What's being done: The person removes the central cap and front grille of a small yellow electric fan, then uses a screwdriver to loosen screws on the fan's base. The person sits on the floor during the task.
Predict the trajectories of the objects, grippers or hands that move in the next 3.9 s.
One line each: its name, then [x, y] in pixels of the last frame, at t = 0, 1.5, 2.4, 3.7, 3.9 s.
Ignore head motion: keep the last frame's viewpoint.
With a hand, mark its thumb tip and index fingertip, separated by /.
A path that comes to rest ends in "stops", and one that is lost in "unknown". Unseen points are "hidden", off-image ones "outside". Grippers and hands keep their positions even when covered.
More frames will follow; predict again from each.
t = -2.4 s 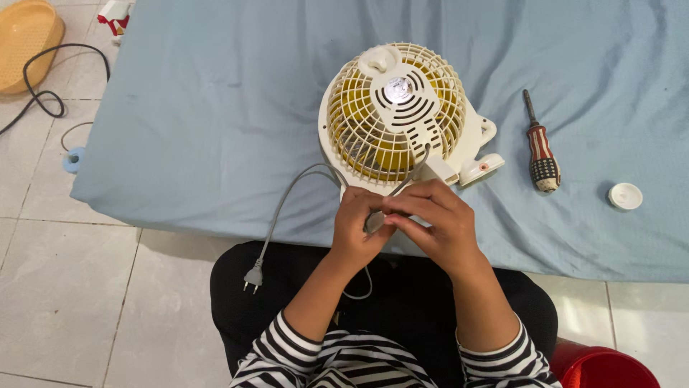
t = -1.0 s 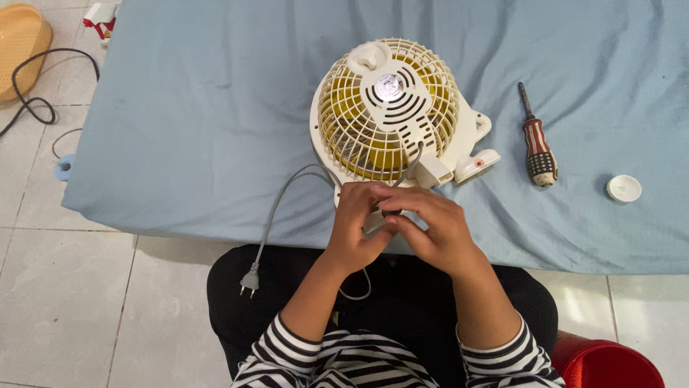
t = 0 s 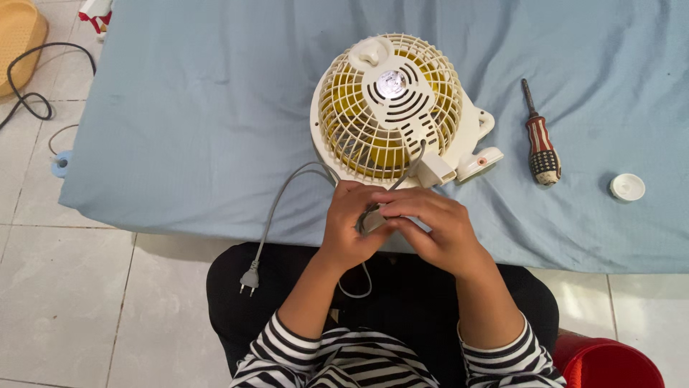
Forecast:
left hand: [394, 223]/[387, 200] [385, 232]/[374, 213] [381, 233]/[375, 217] stops
right hand: [390, 222]/[384, 208] [386, 227]/[388, 211] [382, 224]/[385, 209] [389, 237]/[385, 219] [403, 231]/[391, 213]

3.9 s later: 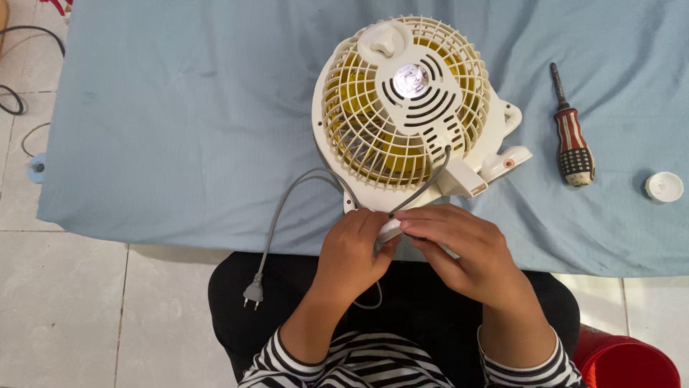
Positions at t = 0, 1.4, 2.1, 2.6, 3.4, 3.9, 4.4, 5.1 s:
small black-handled screwdriver: hidden [409, 223] [406, 226] [409, 233] [414, 243] [419, 239] [406, 230] [409, 238]
left hand: [395, 239]/[386, 222] [393, 241]/[385, 221] [393, 242]/[386, 222] [395, 241]/[386, 222] [395, 242]/[384, 227] [396, 241]/[391, 212] [402, 239]/[402, 207] [404, 243]/[406, 217]
right hand: [419, 241]/[407, 225] [398, 246]/[406, 226] [412, 252]/[410, 234] [403, 250]/[407, 226] [408, 251]/[409, 228] [415, 254]/[403, 225] [403, 244]/[402, 217] [409, 254]/[396, 236]

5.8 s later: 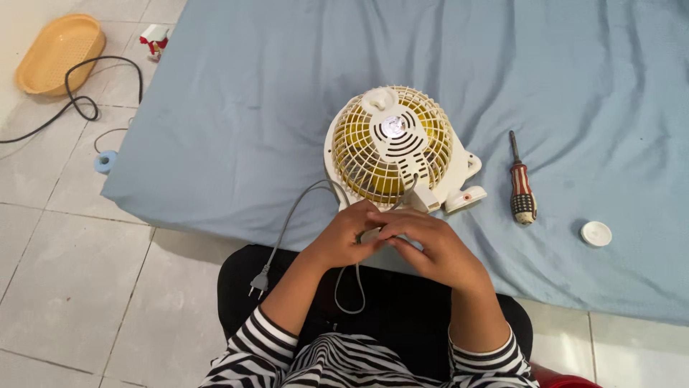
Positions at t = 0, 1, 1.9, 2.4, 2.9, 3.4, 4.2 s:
small black-handled screwdriver: hidden hidden [382, 225] [384, 225] [386, 226] [422, 225] [387, 225]
left hand: [383, 244]/[392, 225] [382, 237]/[387, 221] [380, 237]/[384, 219] [384, 241]/[387, 225] [384, 251]/[374, 225] stops
right hand: [390, 245]/[383, 231] [390, 242]/[381, 226] [385, 232]/[379, 215] [384, 237]/[378, 223] [387, 232]/[384, 215] [425, 233]/[432, 220] [385, 243]/[390, 226]

